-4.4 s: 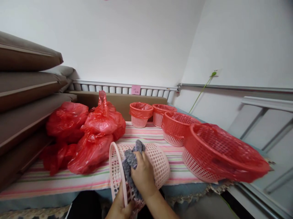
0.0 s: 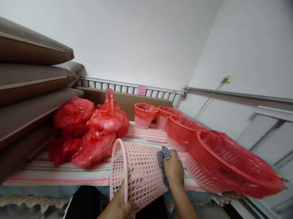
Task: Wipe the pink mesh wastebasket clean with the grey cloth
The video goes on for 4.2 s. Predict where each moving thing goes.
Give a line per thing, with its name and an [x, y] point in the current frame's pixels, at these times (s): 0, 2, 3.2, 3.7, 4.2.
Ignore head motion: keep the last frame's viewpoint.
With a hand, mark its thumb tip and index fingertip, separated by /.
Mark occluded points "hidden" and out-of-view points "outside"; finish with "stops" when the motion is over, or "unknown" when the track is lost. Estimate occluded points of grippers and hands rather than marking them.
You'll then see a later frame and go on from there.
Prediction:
pink mesh wastebasket: [140, 173] hidden [142, 181] [148, 180] [140, 183]
grey cloth: [164, 161] [164, 159] [166, 160] [128, 166] [160, 158]
right hand: [165, 154]/[168, 153] [166, 153]/[168, 152] [168, 155]/[170, 154] [128, 167]/[126, 158] [164, 154]/[164, 152]

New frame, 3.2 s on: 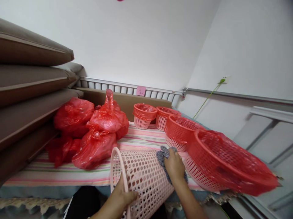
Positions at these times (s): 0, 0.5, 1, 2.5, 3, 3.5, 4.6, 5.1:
pink mesh wastebasket: [142, 179] [147, 179] [140, 181] hidden [139, 150] [147, 137] [137, 137] [143, 142]
grey cloth: [165, 159] [127, 166] [159, 157] [128, 165] [138, 166] [145, 167] [138, 148] [142, 156]
left hand: [139, 197]/[132, 166] [135, 205]/[134, 171] [138, 215]/[137, 175] unknown
right hand: [167, 154]/[168, 153] [128, 166]/[125, 157] [163, 153]/[162, 151] [125, 153]/[124, 145] unknown

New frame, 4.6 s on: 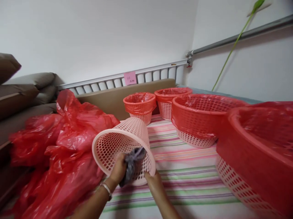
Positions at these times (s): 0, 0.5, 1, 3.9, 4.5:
pink mesh wastebasket: [126, 148] [130, 161] [134, 180] [133, 158] [133, 160]
grey cloth: [132, 164] [138, 179] [146, 199] [135, 162] [129, 176]
right hand: [144, 170]/[144, 162] [161, 195]/[158, 165] [156, 188]/[144, 159] [132, 149]/[134, 146] [128, 184]/[131, 171]

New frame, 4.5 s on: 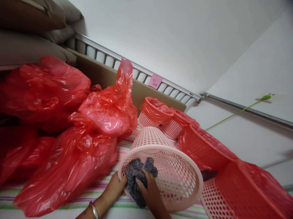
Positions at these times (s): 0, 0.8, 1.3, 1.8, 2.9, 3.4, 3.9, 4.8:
pink mesh wastebasket: [159, 167] [161, 162] [157, 164] [156, 162] [161, 169] [156, 164] [154, 166] [156, 168]
grey cloth: [139, 176] [137, 178] [137, 180] [147, 158] [151, 164] [144, 160] [138, 173] [140, 166]
left hand: [129, 173]/[131, 171] [130, 170]/[131, 175] [127, 173]/[129, 168] [125, 170]/[129, 169] [131, 181]/[133, 179] [125, 172]/[126, 173] [124, 174]/[126, 172] [123, 167]/[125, 162]
right hand: [139, 185]/[141, 172] [141, 146]/[140, 144] [133, 184]/[136, 173] [133, 147]/[135, 144] [134, 152]/[135, 148] [136, 156]/[137, 151] [135, 171]/[137, 162] [136, 172]/[136, 162]

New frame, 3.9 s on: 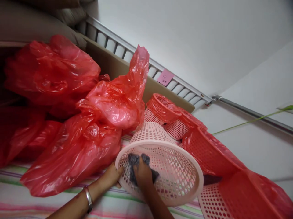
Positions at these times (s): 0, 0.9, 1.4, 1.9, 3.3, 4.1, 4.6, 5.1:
pink mesh wastebasket: [158, 163] [160, 165] [162, 169] [162, 163] [159, 160] [157, 161] [158, 158] [156, 158]
grey cloth: [140, 167] [142, 161] [154, 176] [153, 157] [149, 160] [139, 158] [146, 155] [147, 177]
left hand: [126, 167]/[128, 165] [126, 160]/[128, 156] [127, 175]/[132, 171] [129, 172]/[130, 164] [126, 169]/[128, 169] [123, 159]/[126, 157] [124, 165]/[128, 162] [125, 166]/[127, 167]
right hand: [136, 165]/[139, 157] [137, 166]/[138, 157] [137, 160]/[139, 155] [136, 142]/[138, 139] [135, 148]/[137, 146] [136, 147]/[135, 146] [132, 144]/[135, 142] [149, 168]/[143, 167]

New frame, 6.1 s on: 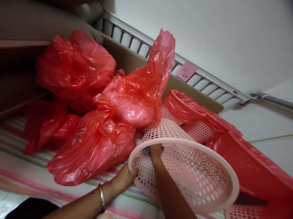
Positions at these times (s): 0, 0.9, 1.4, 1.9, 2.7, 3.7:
pink mesh wastebasket: [179, 165] [173, 169] [192, 193] [184, 175] [178, 176] [175, 171]
grey cloth: [149, 150] [145, 173] [155, 190] [155, 159] [146, 196] [145, 181]
left hand: [141, 168]/[143, 167] [139, 156]/[141, 152] [151, 183]/[153, 178] [149, 180]/[145, 172] [142, 169]/[143, 164] [139, 168]/[142, 162]
right hand: [151, 140]/[151, 137] [150, 175]/[144, 169] [158, 199]/[157, 185] [154, 144]/[156, 142] [152, 201]/[149, 186] [147, 182]/[145, 171]

